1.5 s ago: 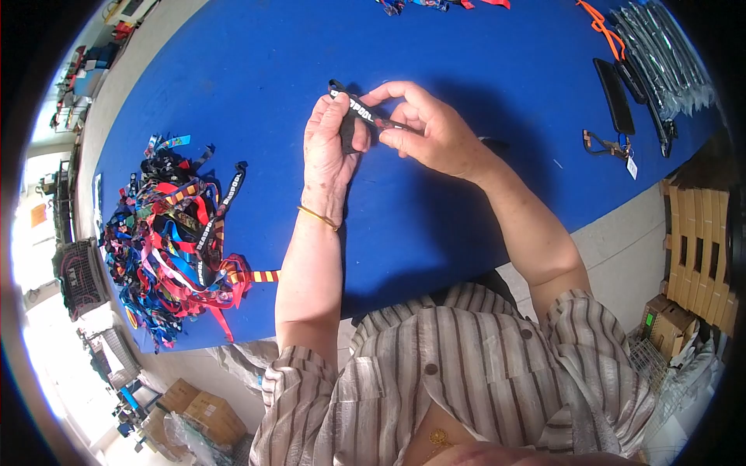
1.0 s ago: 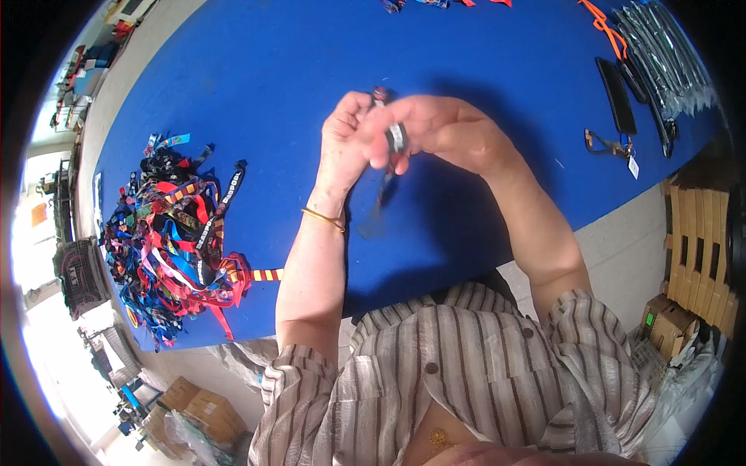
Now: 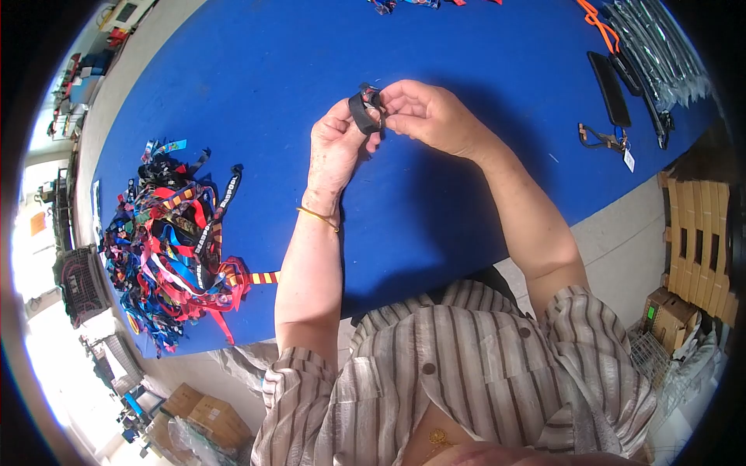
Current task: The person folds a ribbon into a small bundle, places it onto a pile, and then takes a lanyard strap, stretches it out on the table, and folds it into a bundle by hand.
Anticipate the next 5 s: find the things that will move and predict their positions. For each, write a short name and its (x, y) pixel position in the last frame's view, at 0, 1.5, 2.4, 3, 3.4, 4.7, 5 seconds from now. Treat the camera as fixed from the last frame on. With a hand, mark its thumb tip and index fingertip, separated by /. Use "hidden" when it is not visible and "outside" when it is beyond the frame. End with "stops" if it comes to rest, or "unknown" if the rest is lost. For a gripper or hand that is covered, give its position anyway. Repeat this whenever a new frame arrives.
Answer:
black ribbon with white lettering: (365, 112) (381, 121) (378, 118) (359, 103) (359, 109) stops
left hand: (376, 114)/(379, 110) (393, 120)/(397, 123) (391, 118)/(397, 123) (355, 99)/(364, 103) (350, 101)/(357, 115) stops
right hand: (387, 119)/(375, 102) (391, 105)/(383, 106) (392, 105)/(381, 105) (392, 117)/(386, 112) (393, 121)/(385, 115) (395, 123)/(394, 124) (395, 123)/(398, 130)

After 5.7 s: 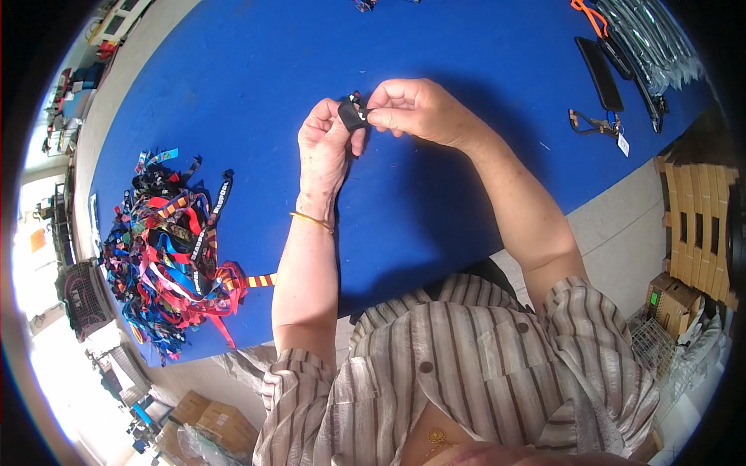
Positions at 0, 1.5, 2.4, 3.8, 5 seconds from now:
left hand: (349, 106)/(352, 119) (353, 102)/(352, 99) (362, 111)/(356, 111) (334, 104)/(338, 103) (342, 102)/(336, 106)
right hand: (369, 116)/(369, 117) (378, 109)/(378, 113) (373, 111)/(378, 108) (375, 98)/(371, 100) (365, 102)/(372, 102)

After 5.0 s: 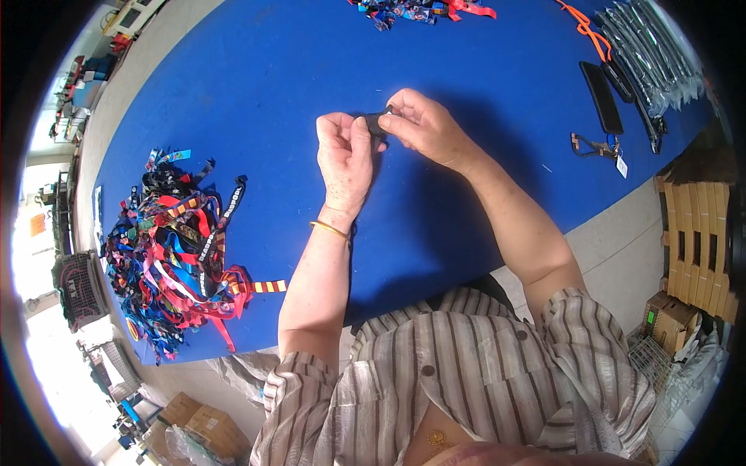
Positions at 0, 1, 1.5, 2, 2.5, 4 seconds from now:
black ribbon with white lettering: (374, 123) (375, 124) (379, 127) (400, 144) (408, 146) (391, 123)
left hand: (361, 118)/(355, 122) (351, 115)/(361, 119) (366, 118)/(372, 117) (395, 136)/(396, 135) (407, 141)/(411, 139) (386, 126)/(384, 119)
right hand: (383, 121)/(389, 121) (386, 122)/(387, 121) (387, 113)/(387, 116) (387, 115)/(386, 118) (385, 116)/(384, 116) (400, 109)/(380, 100)

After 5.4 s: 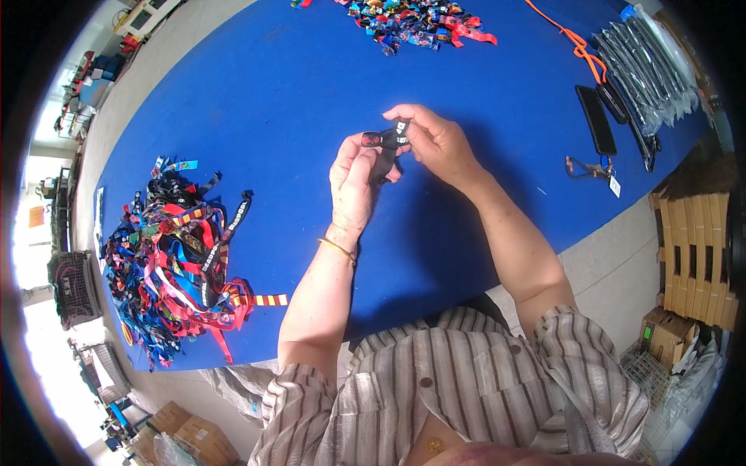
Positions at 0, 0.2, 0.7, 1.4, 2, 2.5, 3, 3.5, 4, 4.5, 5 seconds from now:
left hand: (367, 143)/(380, 136) (370, 143)/(378, 134) (362, 141)/(372, 141) (367, 142)/(373, 139) (371, 142)/(373, 142) (369, 134)/(379, 145) (356, 134)/(374, 149) (352, 135)/(372, 145) (351, 136)/(378, 155) (366, 141)/(384, 149) (384, 142)/(382, 140)
right hand: (409, 124)/(391, 115) (409, 126)/(393, 117) (414, 110)/(397, 113) (402, 134)/(386, 123) (408, 135)/(389, 124) (402, 137)/(387, 130) (403, 129)/(388, 131) (403, 127)/(394, 132) (402, 134)/(392, 143) (393, 136)/(394, 146) (399, 130)/(401, 141)

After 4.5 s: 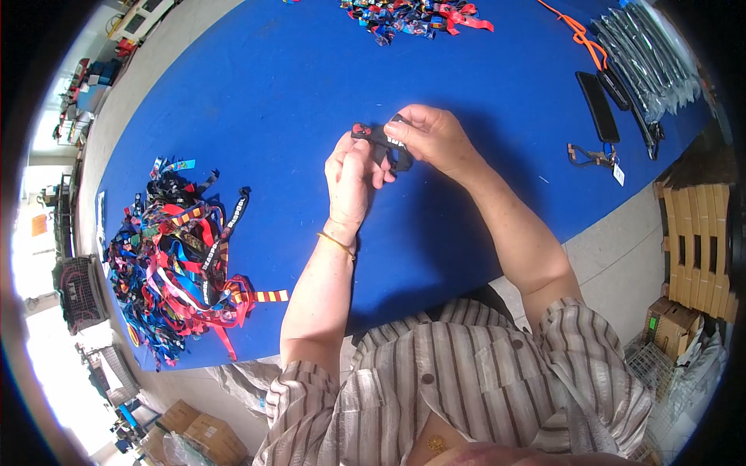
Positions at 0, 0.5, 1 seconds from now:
black ribbon with white lettering: (386, 141) (391, 133) (380, 120)
left hand: (359, 133)/(379, 140) (378, 133)/(377, 131) (374, 136)/(376, 125)

